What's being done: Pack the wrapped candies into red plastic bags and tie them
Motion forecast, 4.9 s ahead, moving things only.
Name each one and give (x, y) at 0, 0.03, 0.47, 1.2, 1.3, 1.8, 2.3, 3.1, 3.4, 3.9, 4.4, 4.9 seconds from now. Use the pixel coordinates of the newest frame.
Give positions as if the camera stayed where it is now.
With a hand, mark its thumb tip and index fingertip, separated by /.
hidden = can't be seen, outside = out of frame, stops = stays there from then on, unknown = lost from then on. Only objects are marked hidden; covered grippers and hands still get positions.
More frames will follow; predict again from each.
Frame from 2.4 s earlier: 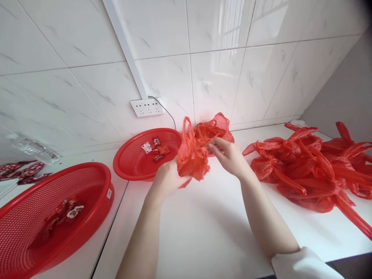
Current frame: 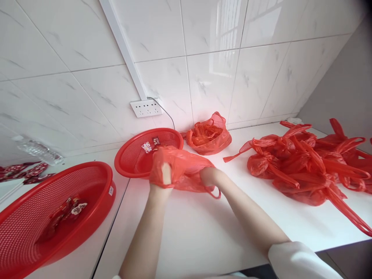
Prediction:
red plastic bag: (183, 170) (181, 169) (187, 175) (197, 189) (196, 191) (198, 190) (195, 194) (195, 190) (196, 186) (199, 187) (201, 184) (201, 184)
red plastic colander basket: (148, 153) (148, 153) (148, 153) (148, 153) (148, 153) (148, 153) (148, 153) (148, 153) (148, 153) (149, 146) (168, 141) (175, 137)
small dark wrapped candy: (158, 158) (158, 158) (158, 158) (158, 158) (158, 158) (158, 158) (158, 158) (158, 158) (158, 158) (157, 149) (187, 181) (191, 186)
dark square wrapped candy: (156, 141) (156, 141) (156, 141) (156, 141) (156, 141) (156, 141) (156, 141) (156, 141) (156, 141) (155, 123) (194, 162) (201, 163)
red-orange wrapped candy: (163, 150) (163, 150) (163, 150) (163, 150) (163, 150) (163, 150) (163, 150) (163, 150) (163, 150) (164, 137) (194, 172) (190, 169)
white and red wrapped candies: (147, 147) (147, 147) (147, 147) (147, 147) (147, 147) (147, 147) (147, 147) (147, 147) (147, 147) (141, 132) (182, 171) (187, 174)
left hand: (177, 163)/(175, 152) (174, 162)/(171, 153) (190, 181)/(186, 178) (178, 194)/(177, 187) (182, 189)/(183, 186) (193, 205)/(192, 176) (189, 191)/(186, 174) (185, 187)/(183, 178) (151, 171)/(170, 175) (166, 183)/(164, 185) (180, 190)/(183, 184) (186, 193)/(189, 185)
right hand: (207, 184)/(207, 184) (207, 184)/(207, 184) (203, 166)/(210, 172) (214, 192)/(209, 192) (210, 193)/(203, 194) (207, 200)/(200, 177) (201, 192)/(200, 185) (209, 181)/(205, 169) (209, 184)/(204, 181) (204, 194)/(199, 192) (204, 191)/(198, 183) (196, 198)/(191, 184)

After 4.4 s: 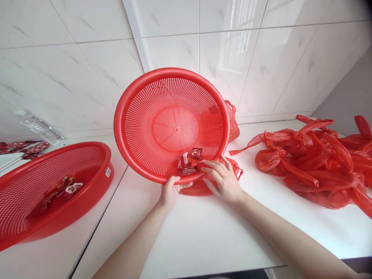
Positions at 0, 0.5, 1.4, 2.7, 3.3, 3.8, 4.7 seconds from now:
red plastic colander basket: (171, 126) (179, 122) (146, 114) (155, 112) (191, 121) (185, 125) (170, 128)
small dark wrapped candy: (188, 170) (192, 177) (199, 164) hidden hidden hidden hidden
dark square wrapped candy: (196, 153) (204, 154) (185, 146) (207, 168) hidden hidden (205, 169)
red-orange wrapped candy: (196, 163) (192, 160) (185, 155) (188, 155) (203, 166) (201, 166) (213, 142)
white and red wrapped candies: (183, 160) (188, 164) (170, 156) (172, 158) (188, 167) (185, 167) (174, 160)
left hand: (181, 176)/(185, 170) (187, 179)/(191, 172) (168, 170)/(168, 166) (169, 170)/(166, 163) (182, 177)/(182, 169) (178, 174)/(179, 168) (167, 171)/(168, 164)
right hand: (207, 179)/(201, 170) (197, 186)/(193, 171) (211, 173)/(206, 164) (216, 166)/(214, 154) (206, 178)/(200, 170) (198, 183)/(196, 163) (218, 138)/(213, 139)

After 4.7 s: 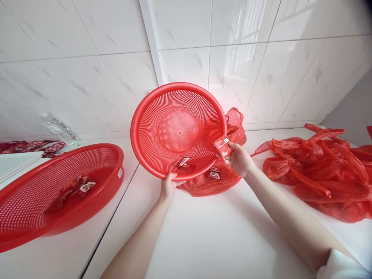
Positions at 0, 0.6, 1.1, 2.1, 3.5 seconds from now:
red plastic colander basket: (178, 132) (163, 129) (164, 126) (157, 125) (270, 57)
red-orange wrapped candy: (222, 146) (218, 150) hidden hidden (225, 173)
white and red wrapped candies: (183, 163) (177, 161) (180, 161) (213, 166) (211, 171)
left hand: (177, 173)/(177, 167) (171, 171)/(169, 170) (176, 173)/(176, 166) (172, 171)/(169, 169) (137, 172)/(118, 169)
right hand: (227, 143)/(222, 144) (215, 158)/(215, 155) unknown

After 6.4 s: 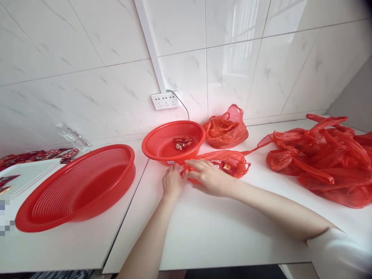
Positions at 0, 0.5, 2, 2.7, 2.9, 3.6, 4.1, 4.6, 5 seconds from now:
red plastic bag: (221, 167) (217, 168) (216, 170) (210, 157) (211, 165) (213, 158) (214, 157) (208, 151) (226, 167)
left hand: (187, 173)/(184, 171) (184, 175)/(182, 177) (212, 129)/(221, 138) (206, 128)/(201, 146) (211, 132)/(206, 150) (201, 123)/(209, 132) (187, 139)/(191, 144) (176, 140)/(178, 131) (187, 149)/(193, 144)
right hand: (195, 186)/(188, 180) (247, 167)/(253, 169) (221, 131)/(217, 125) (220, 150)/(214, 139) (213, 153)/(201, 128) (235, 111)/(233, 130) (237, 112)/(230, 130) (260, 107)/(265, 127) (250, 123)/(256, 131)

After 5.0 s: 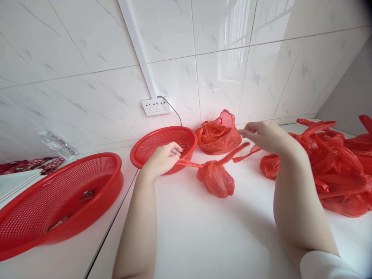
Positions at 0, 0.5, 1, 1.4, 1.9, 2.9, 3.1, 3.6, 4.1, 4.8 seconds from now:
red plastic bag: (216, 177) (226, 179) (341, 126) hidden hidden hidden hidden hidden hidden hidden
red plastic bag: hidden hidden hidden hidden (216, 131) (202, 120) (208, 129) (204, 140) (204, 156) (208, 188)
left hand: (175, 159)/(182, 153) (181, 156)/(182, 155) (179, 153)/(180, 153) (180, 155)/(179, 155) (183, 155)/(181, 156) (192, 134)/(187, 124) (200, 140)/(202, 132) (184, 143)/(176, 154) (187, 146)/(178, 155) (199, 172)/(206, 174)
right hand: (239, 131)/(246, 139) (226, 173)/(224, 167) (356, 120)/outside (295, 130)/(301, 127) (214, 136)/(213, 132) (208, 157)/(201, 147) (205, 166)/(191, 144) (225, 145)/(228, 132) (210, 160)/(213, 170) (206, 170)/(204, 170)

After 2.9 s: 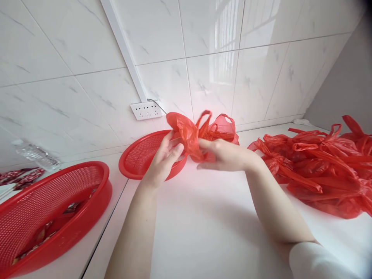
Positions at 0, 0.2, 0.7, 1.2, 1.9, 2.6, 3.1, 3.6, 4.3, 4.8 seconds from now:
red plastic bag: (187, 135) (195, 146) (194, 151) (192, 179) (200, 209) (192, 193) (198, 192) (185, 198) (186, 203) (187, 211)
left hand: (183, 142)/(179, 130) (192, 149)/(195, 138) (176, 151)/(167, 163) (179, 154)/(169, 165) (192, 183)/(200, 183) (183, 204)/(175, 211) (180, 198)/(183, 185) (178, 195)/(178, 194) (177, 195)/(178, 198) (163, 181)/(166, 175)
right hand: (201, 166)/(193, 155) (198, 176)/(183, 152) (219, 150)/(222, 137) (203, 170)/(207, 180) (200, 178)/(198, 178) (211, 161)/(215, 168) (190, 185)/(190, 194) (211, 186)/(205, 187) (211, 191)/(196, 187) (192, 191)/(187, 187)

